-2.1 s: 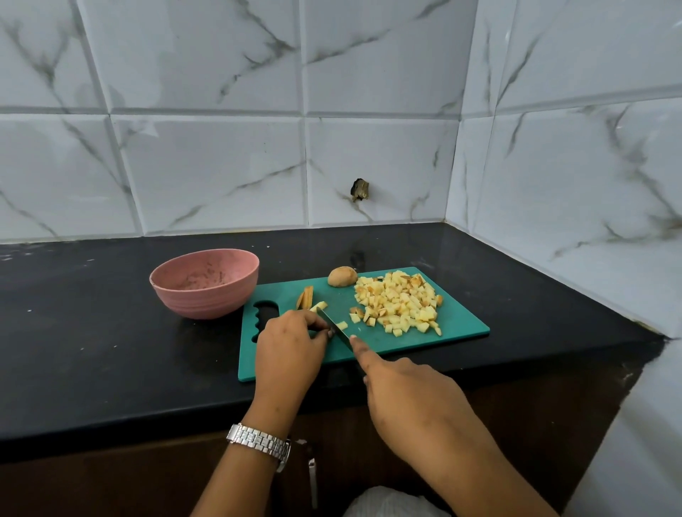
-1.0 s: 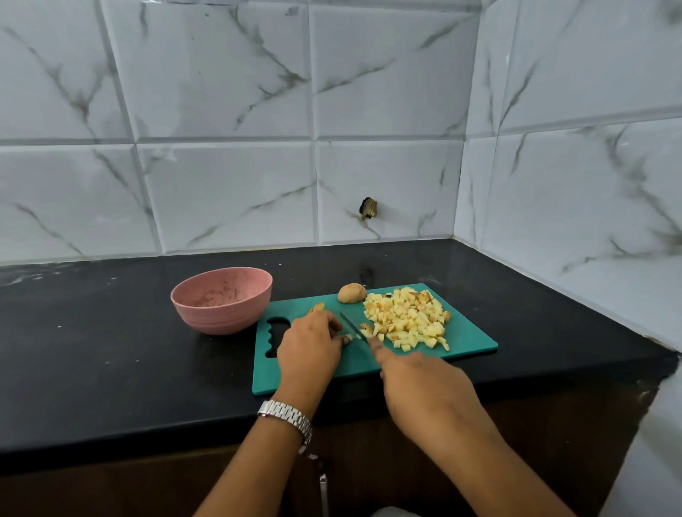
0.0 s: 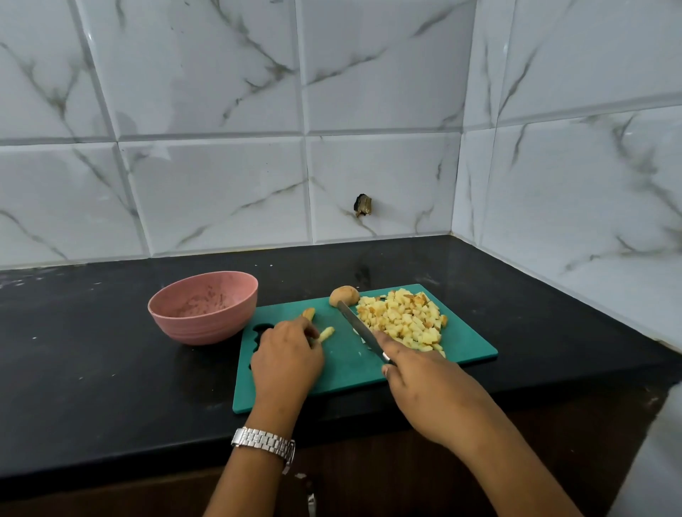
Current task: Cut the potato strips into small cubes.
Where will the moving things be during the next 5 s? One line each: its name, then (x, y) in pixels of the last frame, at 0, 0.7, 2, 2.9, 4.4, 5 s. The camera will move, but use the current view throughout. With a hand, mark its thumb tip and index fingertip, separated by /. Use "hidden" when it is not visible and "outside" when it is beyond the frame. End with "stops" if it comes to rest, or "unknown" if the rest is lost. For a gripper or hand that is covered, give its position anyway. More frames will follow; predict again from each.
black kitchen knife: (361, 329) (345, 333) (331, 344) (333, 359) (331, 354) (327, 350)
potato strip: (325, 335) (338, 348) (327, 353) hidden hidden hidden
left hand: (318, 333)/(317, 327) (332, 342)/(335, 336) (323, 348)/(320, 339) (314, 344)/(307, 333) (313, 338)/(313, 336) (305, 346)/(294, 334)
right hand: (380, 356)/(370, 313) (380, 381)/(357, 325) (361, 388)/(340, 332) (371, 406)/(345, 346) (367, 389)/(342, 339) (363, 385)/(338, 333)

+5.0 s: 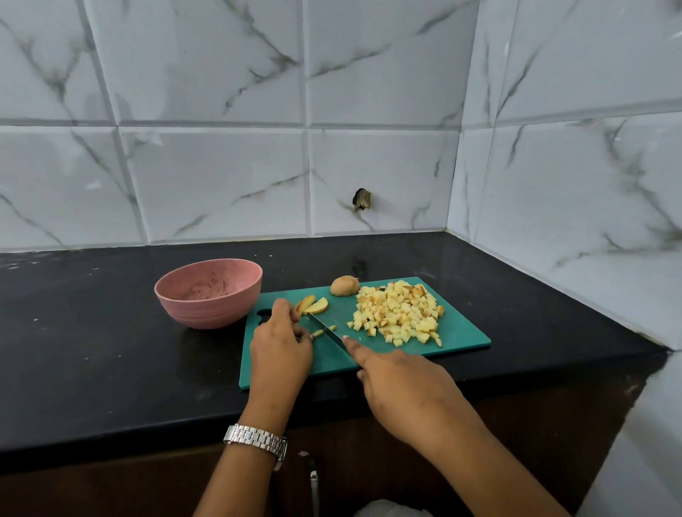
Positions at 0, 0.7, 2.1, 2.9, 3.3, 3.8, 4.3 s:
black kitchen knife: (331, 335) (343, 328) (360, 324) (329, 317) (360, 332) (365, 320) (348, 317)
pale potato slice: (317, 307) (317, 307) (326, 316) (329, 313) (331, 309) (338, 315) (337, 327)
left hand: (309, 332)/(299, 319) (313, 327)/(312, 314) (314, 314)/(327, 300) (319, 315)/(318, 312) (334, 312)/(318, 310) (328, 307)/(332, 302) (327, 318)/(329, 314)
right hand: (366, 368)/(342, 319) (370, 361)/(354, 314) (381, 346)/(369, 307) (353, 374)/(338, 315) (380, 354)/(367, 314) (379, 342)/(373, 305) (378, 355)/(360, 307)

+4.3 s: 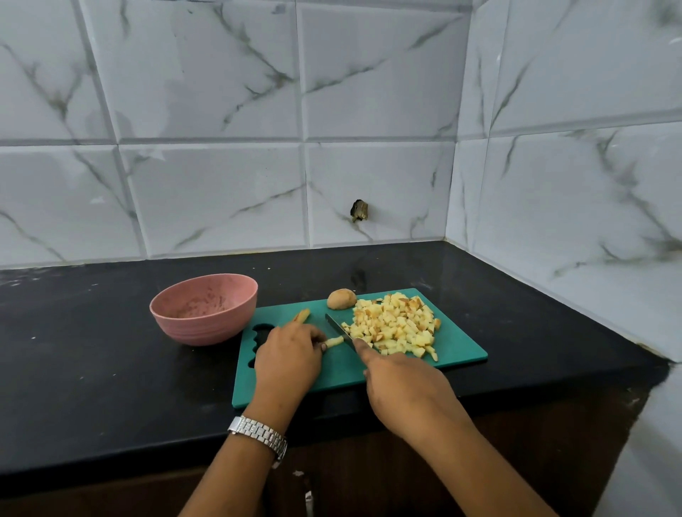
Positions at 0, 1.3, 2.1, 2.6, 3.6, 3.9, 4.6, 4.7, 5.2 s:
black kitchen knife: (342, 333) (324, 346) (341, 353) (343, 343) (336, 340) (336, 346) (324, 344) (333, 337) (324, 343)
potato strip: hidden hidden (302, 334) (305, 339) (331, 351) (331, 351) (323, 354) (330, 352) (329, 351)
left hand: (322, 333)/(324, 329) (312, 337)/(311, 327) (293, 334)/(306, 317) (292, 327)/(303, 326) (325, 343)/(326, 340) (323, 341)/(322, 338) (319, 341)/(315, 340) (320, 341)/(316, 340) (324, 337)/(322, 333)
right hand: (373, 372)/(354, 322) (353, 395)/(336, 339) (360, 378)/(349, 337) (361, 369)/(352, 329) (369, 377)/(350, 334) (367, 384)/(350, 341) (359, 392)/(338, 336) (369, 388)/(346, 332) (372, 402)/(342, 342)

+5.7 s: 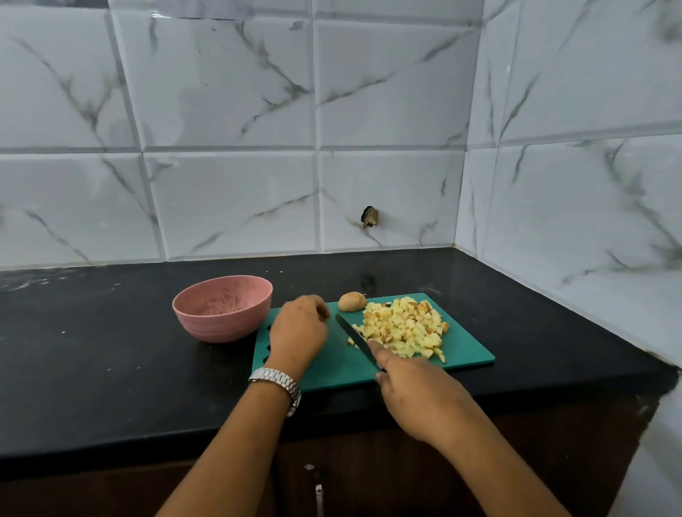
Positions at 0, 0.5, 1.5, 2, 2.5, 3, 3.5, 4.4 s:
black kitchen knife: (357, 339) (359, 340) (342, 350) (334, 346) (374, 353) (357, 349) (344, 334) (332, 341)
potato slice with skin: (307, 321) (307, 320) (329, 354) (329, 352) (340, 346) (342, 352) (344, 352) (336, 354)
left hand: (317, 317)/(330, 315) (304, 317)/(313, 308) (330, 342)/(321, 332) (328, 342)/(320, 336) (319, 339)/(338, 333) (337, 348)/(336, 346) (338, 344)/(334, 344) (332, 343)/(327, 346)
right hand: (379, 366)/(366, 326) (376, 363)/(367, 328) (364, 374)/(348, 336) (358, 369)/(339, 336) (399, 376)/(382, 337) (379, 376)/(367, 335) (377, 375)/(358, 326) (361, 390)/(343, 338)

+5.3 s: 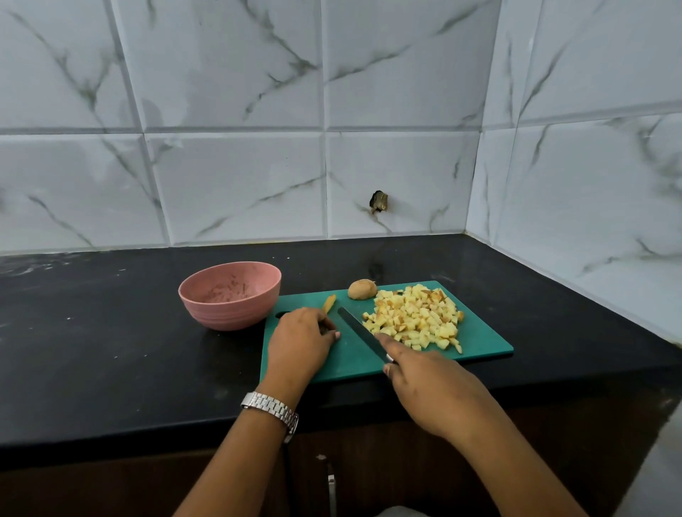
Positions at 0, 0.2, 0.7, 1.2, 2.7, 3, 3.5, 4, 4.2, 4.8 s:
black kitchen knife: (364, 335) (354, 335) (334, 325) (328, 325) (348, 322) (349, 324) (344, 329) (381, 326) (379, 326) (359, 327)
potato slice with skin: (329, 304) (329, 304) (329, 304) (329, 304) (335, 322) (339, 327) (339, 321) (343, 321) (342, 324) (348, 333)
left hand: (339, 325)/(336, 323) (330, 327)/(331, 320) (323, 331)/(325, 326) (319, 332)/(314, 324) (342, 323)/(329, 314) (342, 323)/(332, 315) (321, 313)/(317, 311) (318, 313)/(338, 296) (339, 321)/(348, 317) (340, 329)/(340, 323)
right hand: (382, 355)/(372, 319) (373, 360)/(361, 320) (363, 360)/(345, 313) (360, 368)/(339, 315) (370, 338)/(353, 310) (371, 338)/(352, 311) (380, 382)/(353, 329) (399, 346)/(387, 311) (397, 348)/(386, 311) (390, 371)/(370, 322)

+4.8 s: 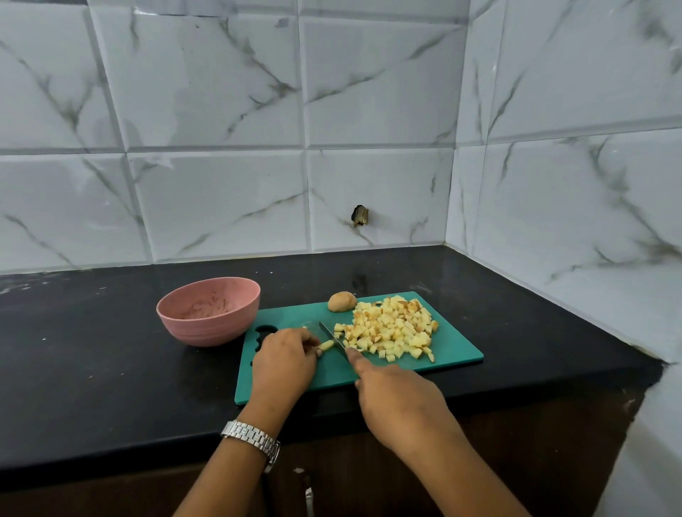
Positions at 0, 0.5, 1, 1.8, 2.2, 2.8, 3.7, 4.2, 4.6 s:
black kitchen knife: (335, 339) (323, 336) (326, 339) (319, 350) (314, 355) (316, 357) (329, 347) (326, 342) (312, 339)
potato slice with skin: (326, 345) (322, 348) (319, 350) (314, 353) (311, 352) (310, 356) hidden hidden hidden
potato strip: (300, 335) (293, 336) (293, 336) (293, 336) (293, 336) (293, 336) (300, 326) (313, 344) (308, 347)
left hand: (318, 342)/(318, 336) (316, 344)/(318, 336) (308, 351)/(309, 333) (308, 349)/(303, 335) (304, 349)/(299, 338) (301, 347)/(292, 335) (294, 319)/(298, 310) (313, 345)/(310, 334) (311, 346)/(301, 336)
right hand: (364, 382)/(345, 334) (355, 379)/(335, 330) (356, 383)/(337, 329) (352, 399)/(332, 343) (342, 405)/(326, 347) (345, 411)/(329, 349) (348, 370)/(339, 334) (349, 370)/(334, 327) (345, 381)/(323, 328)

